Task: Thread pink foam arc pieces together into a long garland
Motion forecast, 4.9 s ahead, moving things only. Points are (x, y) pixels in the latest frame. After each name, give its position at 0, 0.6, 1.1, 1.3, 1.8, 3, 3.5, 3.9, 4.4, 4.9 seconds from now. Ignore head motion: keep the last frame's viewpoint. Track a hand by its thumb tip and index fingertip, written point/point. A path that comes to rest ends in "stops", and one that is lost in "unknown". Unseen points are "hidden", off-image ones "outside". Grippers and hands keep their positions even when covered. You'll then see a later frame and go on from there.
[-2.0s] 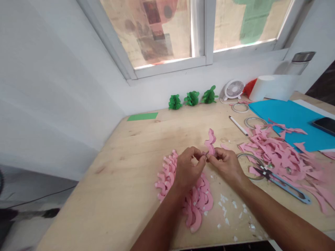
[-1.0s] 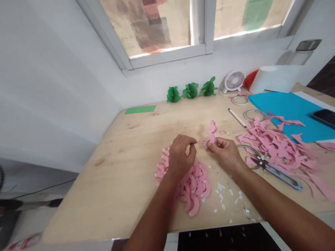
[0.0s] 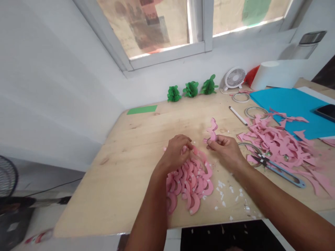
pink foam arc garland: (213, 132) (211, 131) (206, 134) (208, 133) (210, 132) (199, 140) stops
wavy pink foam piece: (202, 158) (196, 147) (194, 142) (196, 140) (195, 140) (200, 147) stops
left hand: (186, 152)/(193, 152) (192, 149)/(196, 145) (193, 142)/(190, 133) (193, 138)/(191, 135) (191, 140)/(190, 142) (195, 143)/(193, 145) stops
right hand: (207, 141)/(209, 147) (206, 142)/(206, 147) (202, 148)/(202, 151) (203, 146)/(202, 150) (205, 144)/(205, 149) (198, 158)/(201, 161) (198, 159)/(201, 162) (198, 159)/(200, 162) stops

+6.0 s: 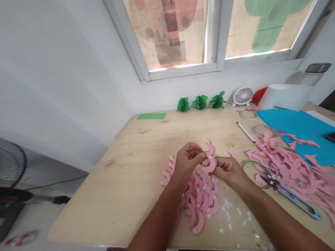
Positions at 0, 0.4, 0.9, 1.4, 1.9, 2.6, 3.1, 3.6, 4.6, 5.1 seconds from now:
right hand: (208, 169)/(210, 174) (208, 169)/(209, 174) (208, 170)/(208, 171) (207, 168)/(208, 170) (207, 167)/(208, 169) (207, 167)/(205, 166) (207, 169)/(205, 167) (208, 164)/(208, 168) (207, 166)/(211, 173) (206, 167)/(210, 175)

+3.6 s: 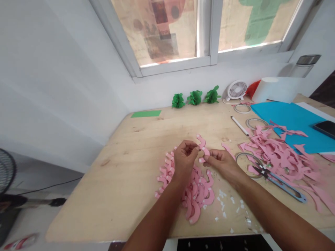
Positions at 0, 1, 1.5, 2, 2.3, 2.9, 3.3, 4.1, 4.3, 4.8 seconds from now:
pink foam arc garland: (203, 148) (201, 148) (199, 150) (198, 151) (197, 151) (196, 153) (195, 154) (201, 147) (200, 147) (206, 141)
wavy pink foam piece: (204, 150) (201, 149) (199, 150) (198, 151) (197, 151) (196, 153) (195, 154) (202, 149) (202, 149) hidden
left hand: (200, 148)/(197, 147) (200, 147)/(199, 144) (201, 149)/(201, 149) (198, 146)/(194, 148) (195, 143)/(193, 145) (189, 142)/(188, 147) (189, 142)/(189, 146) (199, 146)/(198, 151) (198, 145)/(198, 149) (204, 153)/(203, 155)
right hand: (202, 158)/(202, 162) (201, 160)/(205, 166) (200, 161)/(205, 169) (199, 162)/(205, 172) (199, 162)/(204, 172) (198, 164)/(205, 174) (198, 164)/(205, 174) (202, 158)/(204, 165) (203, 158)/(205, 165) (207, 152)/(207, 158)

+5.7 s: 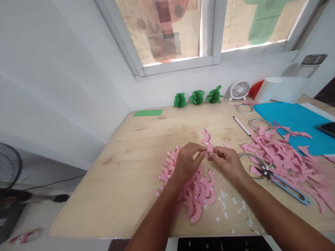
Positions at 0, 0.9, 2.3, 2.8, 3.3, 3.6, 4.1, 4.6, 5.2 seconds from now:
pink foam arc garland: (207, 141) (211, 140) stops
left hand: (203, 152)/(208, 153) (201, 150)/(203, 147) (206, 152)/(209, 151) (204, 152)/(208, 150) (203, 154)/(208, 151) stops

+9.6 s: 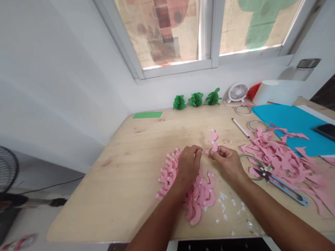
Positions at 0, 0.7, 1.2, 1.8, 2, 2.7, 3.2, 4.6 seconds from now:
pink foam arc garland: (213, 142) (210, 142) (208, 143) (212, 141) (213, 140) (210, 141) (208, 142) (203, 148)
left hand: (199, 152)/(203, 152) (205, 155)/(203, 148) (202, 158)/(202, 149) (204, 155)/(207, 155) (204, 155)/(208, 156) (206, 154)/(208, 153) (204, 155)/(207, 156) (202, 150)/(202, 152)
right hand: (209, 152)/(212, 158) (207, 154)/(210, 159) (208, 156)/(211, 163) (209, 152)/(211, 158) (210, 152)/(212, 158) (210, 153)/(208, 156) (209, 154)/(207, 157) (203, 161)/(205, 165)

